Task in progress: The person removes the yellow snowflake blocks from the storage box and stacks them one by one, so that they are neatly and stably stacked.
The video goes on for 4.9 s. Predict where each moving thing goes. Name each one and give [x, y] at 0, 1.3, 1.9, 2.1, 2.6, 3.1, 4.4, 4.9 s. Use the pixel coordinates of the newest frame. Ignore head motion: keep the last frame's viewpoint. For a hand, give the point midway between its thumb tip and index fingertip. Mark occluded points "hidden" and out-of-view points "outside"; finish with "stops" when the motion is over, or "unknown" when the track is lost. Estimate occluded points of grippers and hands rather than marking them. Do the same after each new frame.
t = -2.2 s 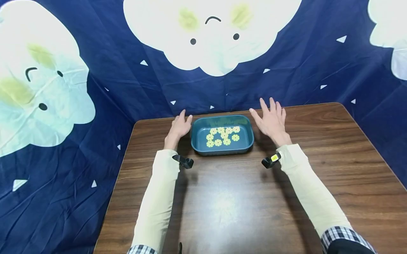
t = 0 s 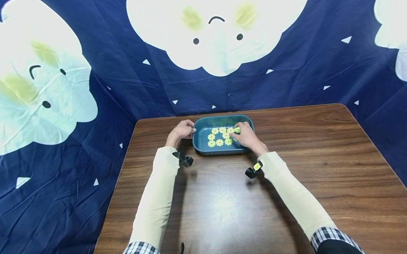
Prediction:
yellow snowflake block: hidden hidden [233, 139] [233, 139] [232, 134] [238, 126] [263, 129] [263, 132]
right hand: [227, 130] [232, 138] [229, 135] [228, 137] [229, 132] [236, 125] [262, 128] [263, 132]

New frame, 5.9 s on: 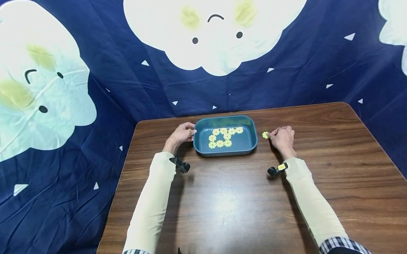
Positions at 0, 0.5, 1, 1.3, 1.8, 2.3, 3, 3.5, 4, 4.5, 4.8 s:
right hand: [265, 136] [266, 131] [258, 121] [250, 118] [235, 122] [224, 132] [223, 142] [224, 144] [225, 144] [224, 143] [223, 141]

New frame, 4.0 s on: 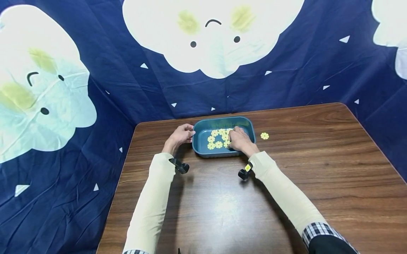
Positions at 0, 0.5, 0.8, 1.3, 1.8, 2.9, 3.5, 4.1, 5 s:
yellow snowflake block: [226, 145] [226, 145] [224, 144] [225, 140] [227, 134] [247, 124] [259, 127] [264, 135] [264, 136]
right hand: [223, 145] [222, 144] [221, 142] [222, 138] [227, 132] [247, 123] [259, 126] [264, 134] [265, 135]

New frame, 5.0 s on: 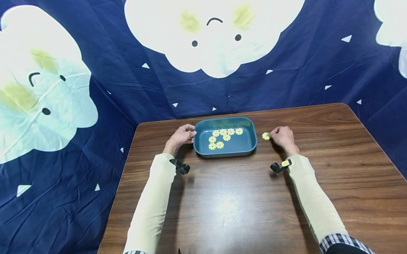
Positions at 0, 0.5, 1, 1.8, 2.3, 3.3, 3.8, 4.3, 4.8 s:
right hand: [266, 135] [266, 135] [266, 134] [259, 120] [246, 121] [229, 129] [232, 132] stops

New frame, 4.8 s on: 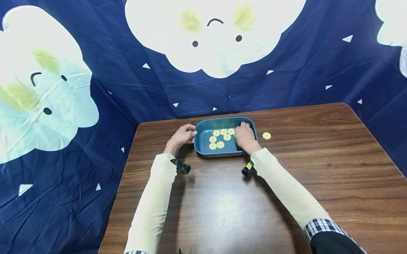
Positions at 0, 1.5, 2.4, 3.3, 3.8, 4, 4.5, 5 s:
yellow snowflake block: hidden [229, 133] [245, 121] [262, 122] [267, 130] [268, 131] [266, 135] [266, 135]
right hand: [234, 133] [228, 131] [244, 121] [262, 123] [268, 129] [268, 132] stops

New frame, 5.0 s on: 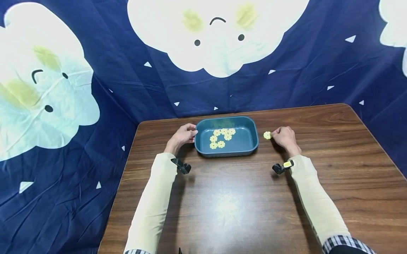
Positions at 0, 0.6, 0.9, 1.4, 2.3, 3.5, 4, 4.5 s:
right hand: [269, 134] [270, 135] [270, 132] [262, 122] [236, 123] [216, 142] stops

